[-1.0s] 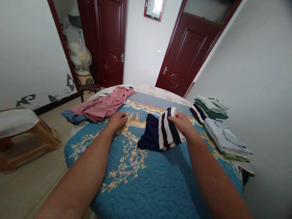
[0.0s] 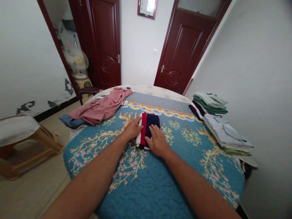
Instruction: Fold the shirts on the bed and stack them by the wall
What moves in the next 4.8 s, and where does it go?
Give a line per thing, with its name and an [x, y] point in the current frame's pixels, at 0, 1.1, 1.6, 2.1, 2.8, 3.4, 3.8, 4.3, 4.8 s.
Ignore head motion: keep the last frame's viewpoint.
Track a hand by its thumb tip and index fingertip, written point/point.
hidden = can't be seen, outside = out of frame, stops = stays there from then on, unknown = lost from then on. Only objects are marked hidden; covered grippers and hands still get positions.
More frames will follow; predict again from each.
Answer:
navy shirt with white and red stripes: [148, 128] [150, 128] [150, 130] [149, 131] [150, 129] [151, 128] [151, 131] [152, 126] [152, 122]
left hand: [142, 126]/[143, 118] [151, 134]/[151, 126] [149, 138]/[146, 125] [149, 136]/[145, 125] [147, 133]/[145, 123] [156, 151]/[153, 127] [149, 146]/[148, 122] [152, 141]/[151, 124] [139, 121]/[144, 118]
right hand: [146, 138]/[149, 127] [152, 135]/[152, 127] [148, 124]/[150, 118] [149, 118]/[152, 114] [154, 135]/[159, 126] [158, 132]/[159, 125] [159, 133]/[159, 126] [159, 133]/[157, 123] [169, 124]/[167, 119]

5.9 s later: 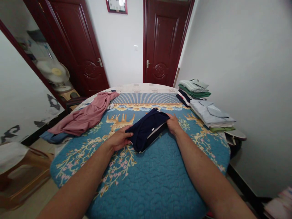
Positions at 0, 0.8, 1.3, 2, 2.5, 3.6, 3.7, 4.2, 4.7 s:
navy shirt with white and red stripes: [147, 129] [151, 128] [149, 129] [150, 132] [150, 135] [151, 137] [151, 137] [149, 137] [147, 136]
left hand: [135, 135]/[137, 126] [138, 141]/[147, 136] [133, 142]/[141, 141] [139, 136]/[141, 128] [139, 137]/[140, 126] [151, 148]/[152, 136] [151, 149]/[153, 137] [156, 162]/[158, 146] [154, 173]/[157, 156]
right hand: [161, 117]/[159, 115] [165, 120]/[164, 112] [168, 122]/[162, 119] [164, 119]/[164, 118] [162, 117]/[160, 111] [144, 129]/[144, 121] [144, 128]/[146, 120] [146, 122]/[149, 116] [156, 119]/[156, 113]

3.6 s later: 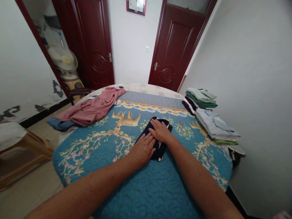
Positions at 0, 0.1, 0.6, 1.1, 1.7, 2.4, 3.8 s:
navy shirt with white and red stripes: [155, 139] [155, 139] [152, 138] [151, 138] [157, 135] [152, 120] [205, 114]
left hand: [155, 149]/[157, 138] [155, 150]/[158, 139] [160, 164]/[163, 148] [159, 175]/[162, 159] [157, 125]/[157, 126] [148, 118]/[146, 111] [151, 122]/[150, 120]
right hand: [149, 129]/[150, 122] [149, 128]/[151, 120] [151, 123]/[154, 117] [163, 122]/[163, 116] [168, 128]/[167, 125] [169, 120]/[161, 122] [211, 113]/[212, 111]

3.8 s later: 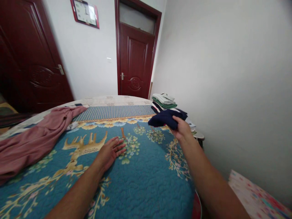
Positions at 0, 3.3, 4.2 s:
navy shirt with white and red stripes: [167, 118] [180, 120] [180, 120]
pink shirt: hidden [67, 152] [108, 157]
left hand: [119, 140]/[119, 138] [123, 155]/[128, 150] [98, 148]/[100, 139]
right hand: [171, 116]/[172, 114] [115, 163]/[111, 154] [129, 148]/[127, 147]

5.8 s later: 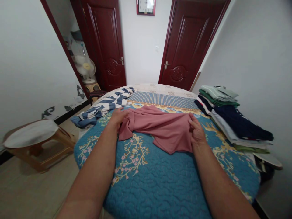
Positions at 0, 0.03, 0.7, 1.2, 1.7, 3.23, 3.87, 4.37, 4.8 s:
pink shirt: [157, 126] [158, 126] [165, 123] [166, 119] [163, 124] [147, 126] [146, 124] [150, 123] [152, 124]
left hand: [130, 112]/[128, 108] [131, 113]/[129, 108] [142, 113]/[141, 109] [128, 107]/[130, 104] [138, 109]/[137, 112] [133, 113]/[132, 112] [129, 108]/[129, 109] [127, 109]/[128, 107] [131, 111]/[131, 108]
right hand: [187, 120]/[189, 114] [189, 120]/[191, 113] [193, 120]/[192, 110] [205, 118]/[203, 110] [192, 119]/[191, 110] [202, 119]/[205, 115] [178, 120]/[178, 115] [192, 117]/[190, 115] [196, 118]/[193, 116]

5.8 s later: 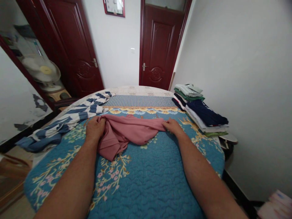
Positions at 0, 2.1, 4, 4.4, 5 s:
pink shirt: [129, 131] [126, 165] [136, 57] [135, 75] [137, 116]
left hand: [105, 118]/[104, 122] [87, 144]/[86, 146] [89, 18]/[84, 29] [97, 68]/[94, 66] [105, 141]/[108, 140]
right hand: [164, 124]/[165, 129] [190, 128]/[192, 132] [187, 48]/[185, 47] unknown

